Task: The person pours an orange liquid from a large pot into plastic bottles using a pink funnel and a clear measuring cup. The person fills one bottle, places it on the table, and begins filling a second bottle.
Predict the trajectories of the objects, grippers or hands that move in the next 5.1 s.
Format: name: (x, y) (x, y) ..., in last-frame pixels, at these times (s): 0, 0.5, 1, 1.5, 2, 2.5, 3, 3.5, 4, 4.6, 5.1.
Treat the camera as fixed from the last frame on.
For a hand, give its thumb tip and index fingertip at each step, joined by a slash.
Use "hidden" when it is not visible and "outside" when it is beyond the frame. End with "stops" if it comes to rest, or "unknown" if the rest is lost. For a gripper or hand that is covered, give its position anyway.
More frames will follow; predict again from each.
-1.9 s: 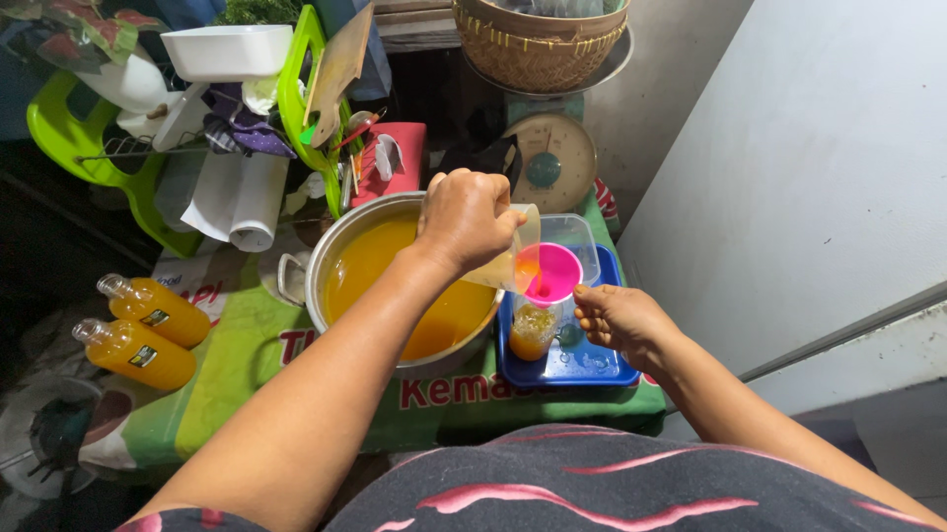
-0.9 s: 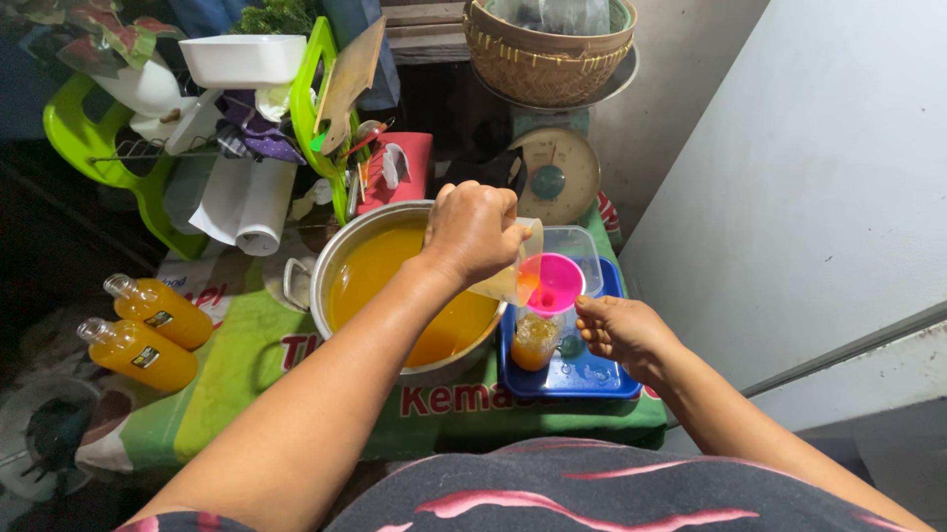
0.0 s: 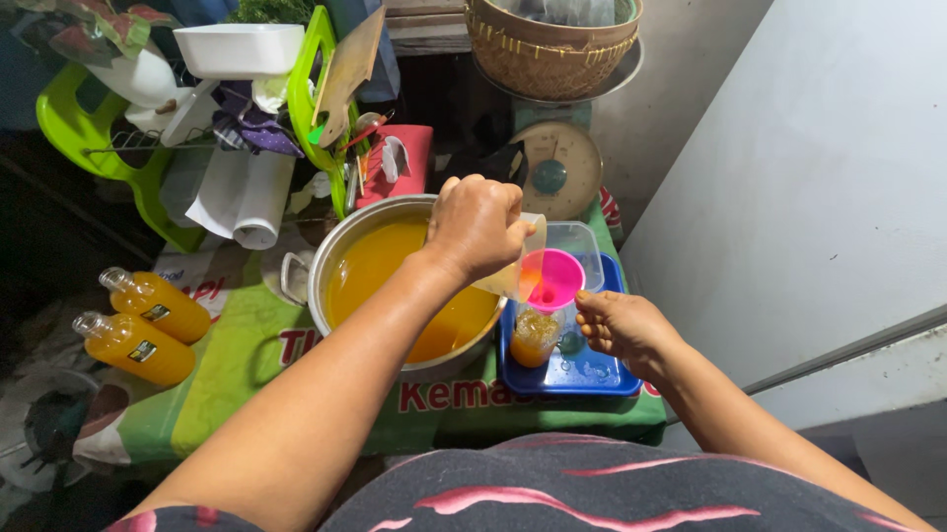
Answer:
clear plastic measuring cup: (509, 270) (512, 271) (513, 271) (513, 274) (512, 265) (510, 255) (501, 237) (491, 214) (500, 250) (406, 288) (403, 296)
left hand: (531, 227)/(508, 228) (533, 229)/(512, 229) (534, 231)/(512, 233) (535, 235)/(517, 233) (538, 234)/(521, 235) (536, 233)/(525, 233) (550, 243)/(539, 236) (560, 251)/(549, 249) (509, 225)/(485, 227) (404, 281)/(398, 279) (427, 310)/(424, 307)

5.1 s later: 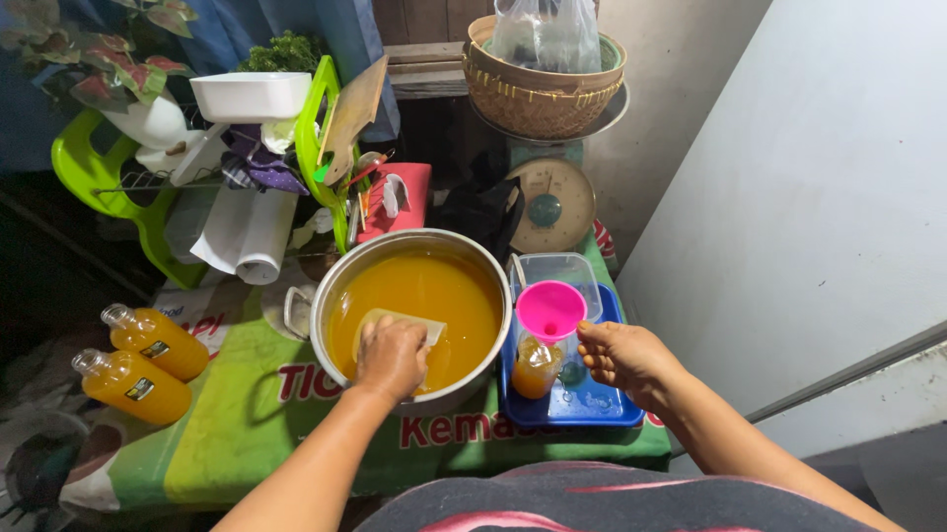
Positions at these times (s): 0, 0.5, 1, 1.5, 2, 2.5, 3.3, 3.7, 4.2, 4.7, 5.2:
clear plastic measuring cup: (402, 334) (428, 349) (436, 320) (467, 279) (476, 281) (485, 279) (491, 274) (493, 269) stops
left hand: (427, 348)/(423, 345) (420, 328)/(409, 333) (420, 287)/(411, 294) (459, 231)/(450, 232) (482, 237)/(470, 239) (494, 234)/(481, 234) (506, 227)/(491, 228) (509, 223)/(490, 224) (511, 223)/(493, 221) stops

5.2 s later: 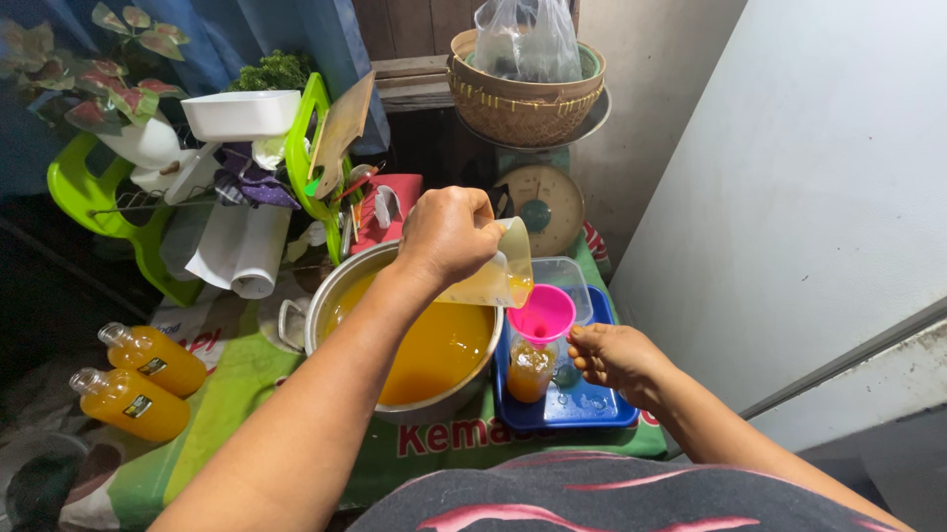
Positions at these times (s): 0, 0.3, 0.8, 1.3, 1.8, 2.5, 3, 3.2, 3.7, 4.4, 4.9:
right hand: (571, 329)/(575, 344) (571, 329)/(575, 345) (572, 329)/(576, 344) (573, 329)/(577, 344) (577, 331)/(580, 347) (575, 329)/(579, 347) (578, 325)/(581, 348) (579, 327)/(582, 346) (585, 333)/(581, 330) (586, 324)/(580, 316) (589, 323)/(588, 320)

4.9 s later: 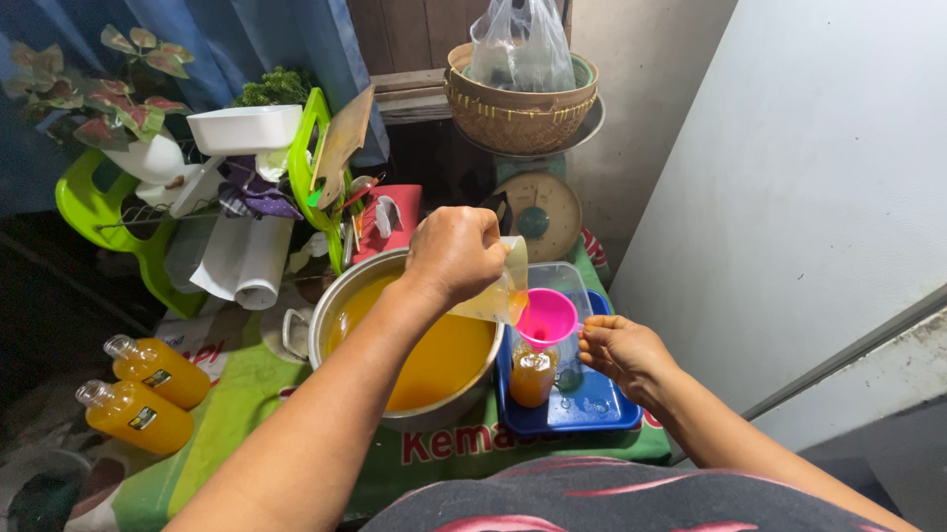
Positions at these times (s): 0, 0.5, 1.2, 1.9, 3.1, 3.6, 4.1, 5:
clear plastic measuring cup: (491, 291) (494, 293) (494, 291) (496, 290) (502, 297) (505, 301) (508, 302) (397, 320)
left hand: (507, 246)/(492, 247) (502, 245)/(494, 247) (502, 248)/(493, 250) (504, 246)/(495, 248) (510, 257)/(505, 262) (519, 261)/(511, 266) (526, 269)/(520, 272) (396, 303)/(385, 308)

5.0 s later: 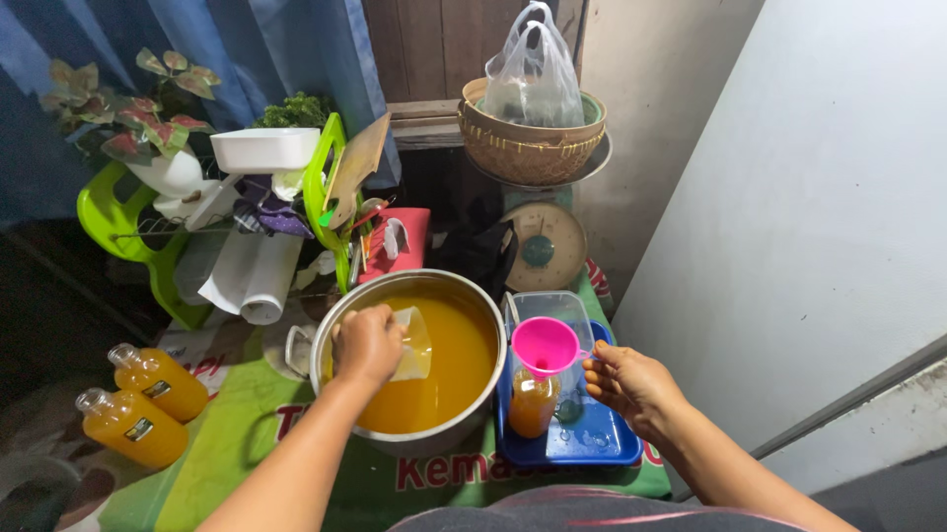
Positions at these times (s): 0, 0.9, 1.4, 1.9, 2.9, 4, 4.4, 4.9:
clear plastic measuring cup: (404, 343) (421, 379) (440, 344) (470, 309) (489, 312) (494, 316) stops
left hand: (404, 326)/(393, 331) (418, 354)/(406, 359) (431, 312)/(418, 320) (466, 264)/(454, 267) (503, 266)/(484, 268) (513, 275)/(491, 274) stops

